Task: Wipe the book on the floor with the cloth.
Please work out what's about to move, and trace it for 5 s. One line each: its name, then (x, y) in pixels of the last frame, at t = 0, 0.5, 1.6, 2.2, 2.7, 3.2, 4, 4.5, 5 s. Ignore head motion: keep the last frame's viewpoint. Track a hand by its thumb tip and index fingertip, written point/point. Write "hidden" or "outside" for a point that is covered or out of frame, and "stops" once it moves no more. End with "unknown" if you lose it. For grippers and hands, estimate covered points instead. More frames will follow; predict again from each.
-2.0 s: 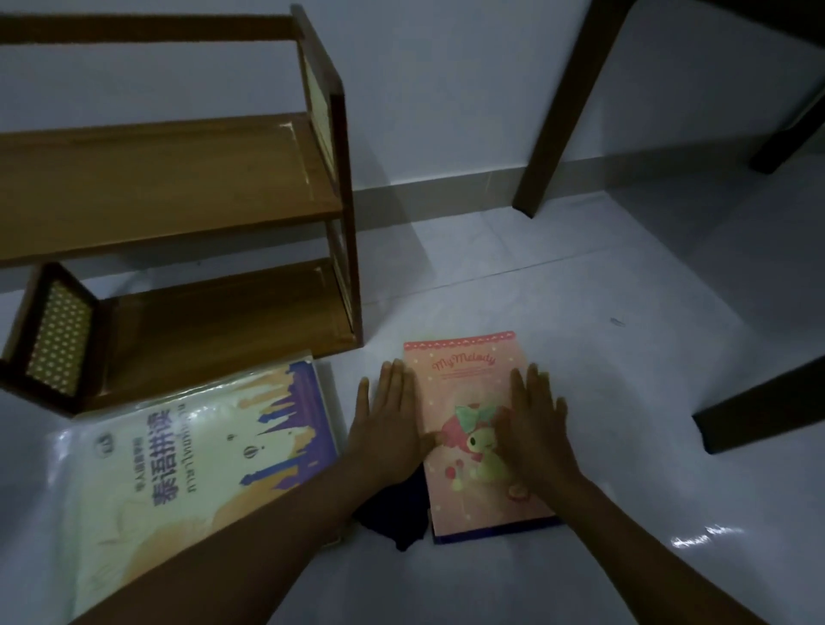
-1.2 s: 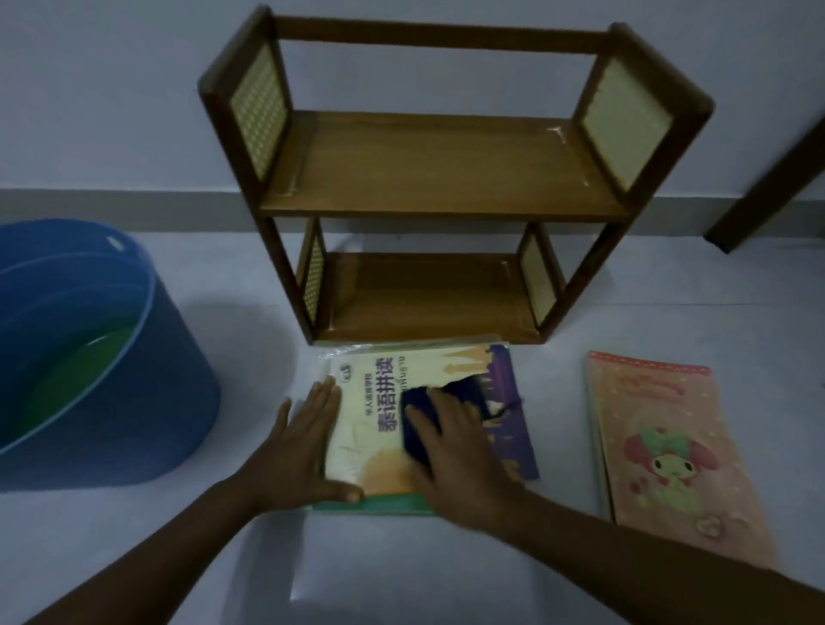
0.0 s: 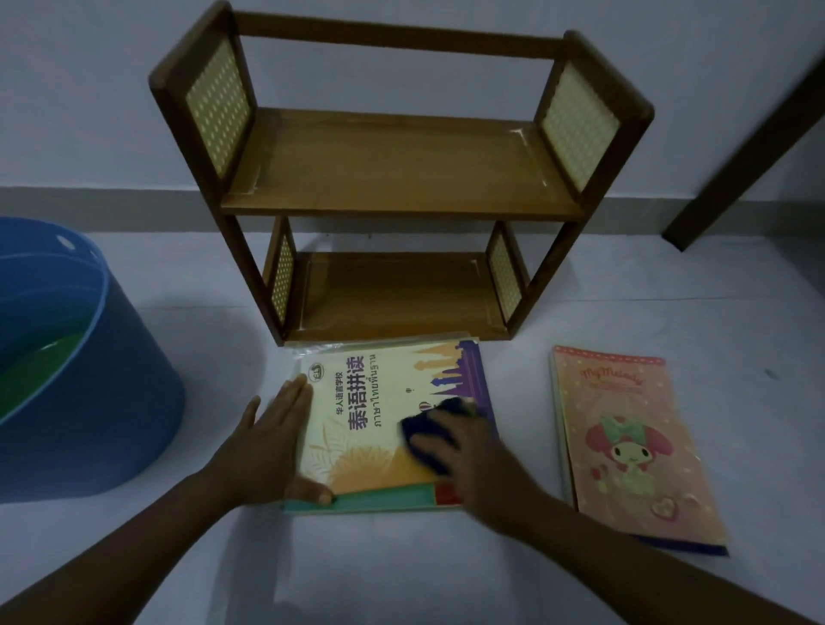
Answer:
dark blue cloth: (436, 432) (524, 417) (519, 410) (389, 394) (361, 349) (430, 401) (546, 422) stops
cream book with purple skyline: (393, 415) (396, 411) (364, 423) (376, 429) (376, 429) (376, 429) (397, 412) (406, 335) (422, 347)
left hand: (337, 490)/(302, 376) (373, 481)/(373, 429) (293, 396)/(311, 407) (310, 451)/(289, 404) (283, 395)/(299, 377) (317, 412)/(316, 384) (364, 494)/(394, 469) (283, 346)/(318, 248) (370, 357)/(356, 339)
right hand: (443, 460)/(419, 431) (504, 460)/(497, 416) (515, 424)/(513, 391) (394, 422)/(368, 407) (367, 376)/(343, 351) (428, 438)/(409, 414) (489, 468)/(480, 395) (491, 342)/(489, 325) (484, 367)/(483, 347)

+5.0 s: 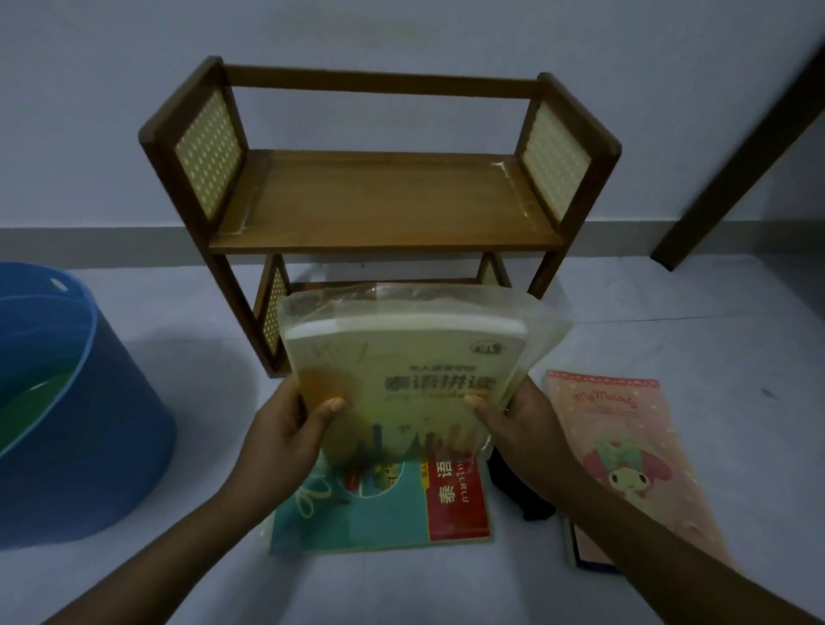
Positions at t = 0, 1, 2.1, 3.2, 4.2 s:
dark blue cloth: (518, 490) (518, 490) (337, 480) (498, 441) (522, 425)
cream book with purple skyline: (406, 380) (644, 476) stops
teal and red Thailand book: (384, 496) (384, 496) (384, 496) (382, 458) (384, 489)
left hand: (354, 393)/(341, 374) (597, 438)/(560, 390) (316, 536)/(293, 427) (343, 517)/(357, 491) (340, 529)/(329, 440)
right hand: (472, 397)/(470, 377) (680, 448)/(708, 414) (348, 504)/(320, 475) (494, 476)/(499, 431) (489, 471)/(504, 409)

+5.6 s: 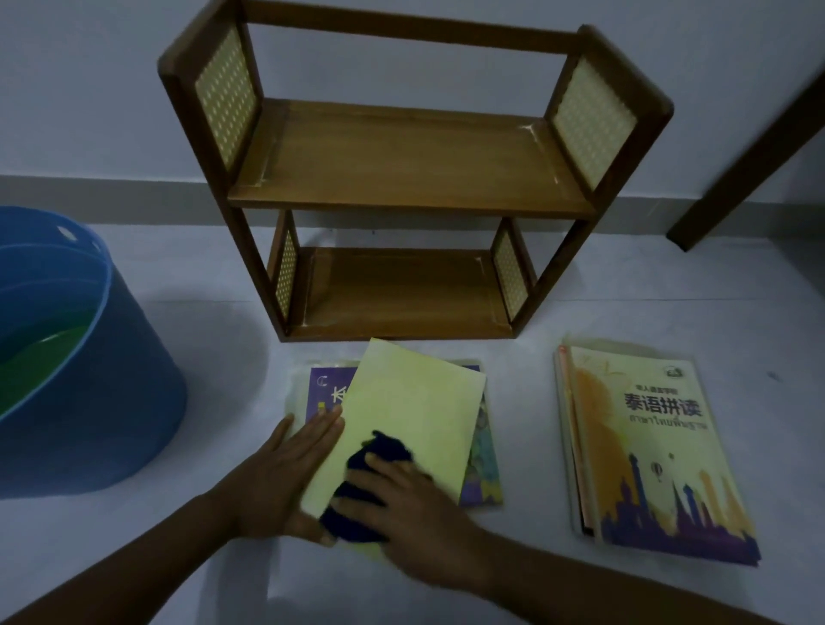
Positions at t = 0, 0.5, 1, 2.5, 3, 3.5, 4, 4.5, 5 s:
dark blue cloth: (365, 483) (536, 443) (536, 443) (536, 443) (521, 429) (356, 456) (331, 442) (401, 487) (520, 424)
teal and red Thailand book: (400, 438) (395, 453) (386, 423) (656, 448) (661, 439) stops
purple Thai textbook: (329, 390) (329, 390) (329, 390) (329, 390) (329, 390) (329, 390) (329, 390) (329, 390) (391, 432)
left hand: (342, 534)/(341, 415) (342, 531)/(339, 413) (301, 454)/(295, 379) (611, 445)/(584, 373) (387, 470)/(361, 366) (332, 507)/(311, 389) (327, 510)/(307, 392) (330, 511)/(315, 396) (396, 496)/(392, 434)
right hand: (380, 528)/(337, 496) (480, 522)/(448, 452) (447, 444)/(421, 431) (715, 449)/(724, 414) (515, 456)/(506, 403) (370, 482)/(332, 455) (344, 476)/(309, 441) (420, 516)/(384, 486) (535, 464)/(522, 429)

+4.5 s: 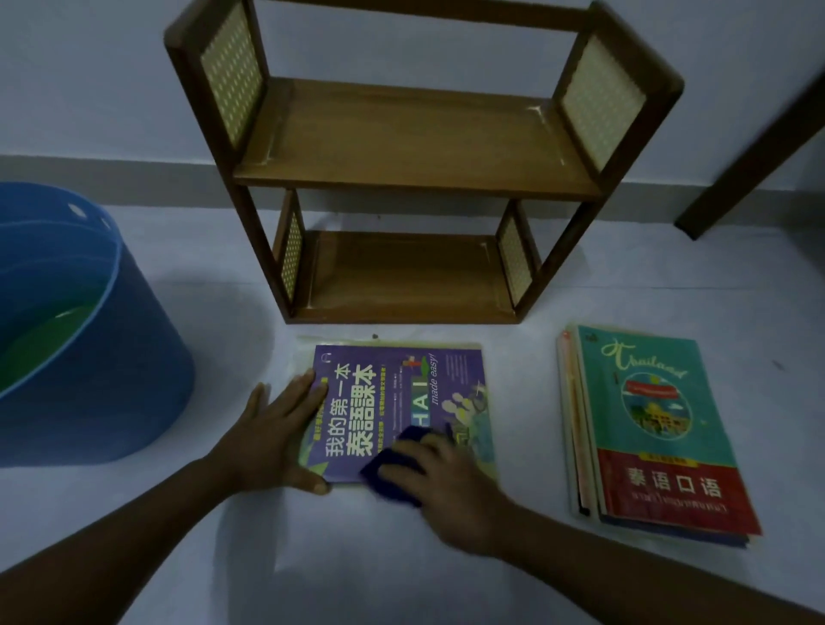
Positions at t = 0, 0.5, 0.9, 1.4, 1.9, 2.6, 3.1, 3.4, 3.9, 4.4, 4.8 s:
dark blue cloth: (402, 464) (521, 406) (520, 408) (549, 411) (517, 407) (419, 371) (411, 341) (380, 428) (493, 397) (510, 411) (510, 411)
purple Thai textbook: (397, 412) (398, 413) (455, 368) (412, 427) (399, 436) (398, 438) (398, 438) (398, 438) (398, 438) (399, 440) (397, 431)
left hand: (333, 485)/(319, 375) (398, 472)/(394, 414) (415, 407)/(420, 385) (361, 415)/(356, 421) (353, 471)/(343, 395) (343, 494)/(340, 376) (345, 492)/(341, 371) (343, 494)/(337, 373) (323, 512)/(334, 416) (336, 504)/(336, 415) (334, 491)/(348, 430)
right hand: (421, 492)/(386, 462) (535, 446)/(523, 412) (514, 436)/(519, 386) (461, 410)/(461, 389) (508, 425)/(522, 375) (426, 395)/(418, 357) (413, 364)/(411, 325) (400, 458)/(369, 416) (509, 445)/(501, 393) (451, 475)/(458, 482) (467, 447)/(449, 450)

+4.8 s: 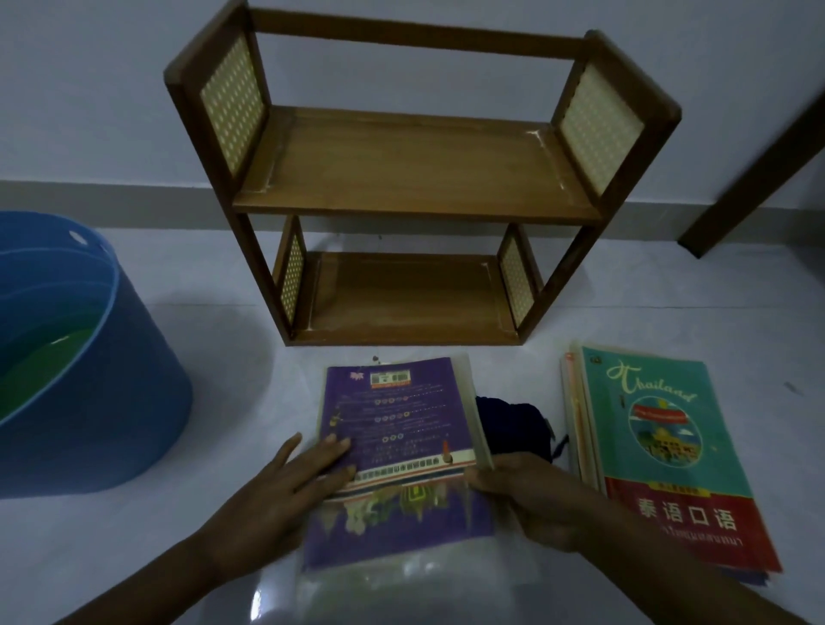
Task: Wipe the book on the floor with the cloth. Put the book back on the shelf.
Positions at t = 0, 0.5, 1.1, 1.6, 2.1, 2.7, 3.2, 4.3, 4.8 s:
teal and red Thailand book: (672, 451) (672, 451) (672, 451) (672, 451) (672, 451) (672, 451) (614, 396) (406, 312) (400, 332)
purple Thai textbook: (397, 460) (409, 365) (403, 381) (539, 376) (702, 459) (691, 464) (727, 479) (410, 398) (397, 403)
left hand: (332, 524)/(346, 459) (351, 376)/(355, 354) (342, 408)/(346, 363) (488, 351)/(469, 313) (664, 413)/(635, 402) (684, 420)/(639, 407) (703, 434)/(650, 395) (355, 391)/(340, 328) (344, 406)/(337, 347)
right hand: (469, 478)/(450, 480) (488, 375)/(488, 359) (478, 398)/(474, 374) (625, 353)/(644, 311) (759, 430)/(746, 411) (728, 441)/(728, 431) (739, 440)/(744, 431) (468, 397)/(473, 365) (450, 412)/(460, 370)

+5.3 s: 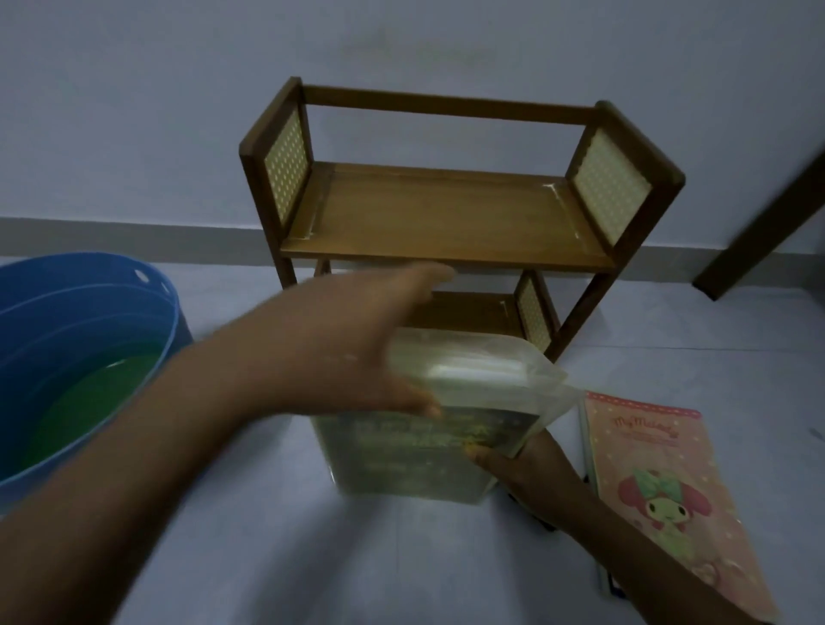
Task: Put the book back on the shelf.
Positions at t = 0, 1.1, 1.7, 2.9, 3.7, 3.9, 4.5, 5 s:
cream book with purple skyline: hidden (395, 432) hidden (437, 265) (440, 254) (442, 247) stops
purple Thai textbook: (419, 445) (392, 486) (421, 436) (442, 201) (444, 187) stops
pink My Melody notebook stack: (668, 500) (668, 500) (668, 500) (668, 500) (668, 500) (668, 500) (679, 506) (765, 450)
left hand: (440, 411)/(464, 268) (312, 488)/(308, 445) (341, 459)/(331, 404) (364, 152)/(351, 162) (364, 231)/(329, 182) (475, 337)/(425, 283) (656, 460)/(588, 426) (673, 390)/(670, 363)
right hand: (466, 446)/(470, 413) (465, 517)/(482, 467) (510, 461)/(508, 416) (550, 185)/(549, 169) (546, 240)/(586, 181) (609, 339)/(637, 297) (691, 488)/(720, 486) (752, 439)/(733, 403)

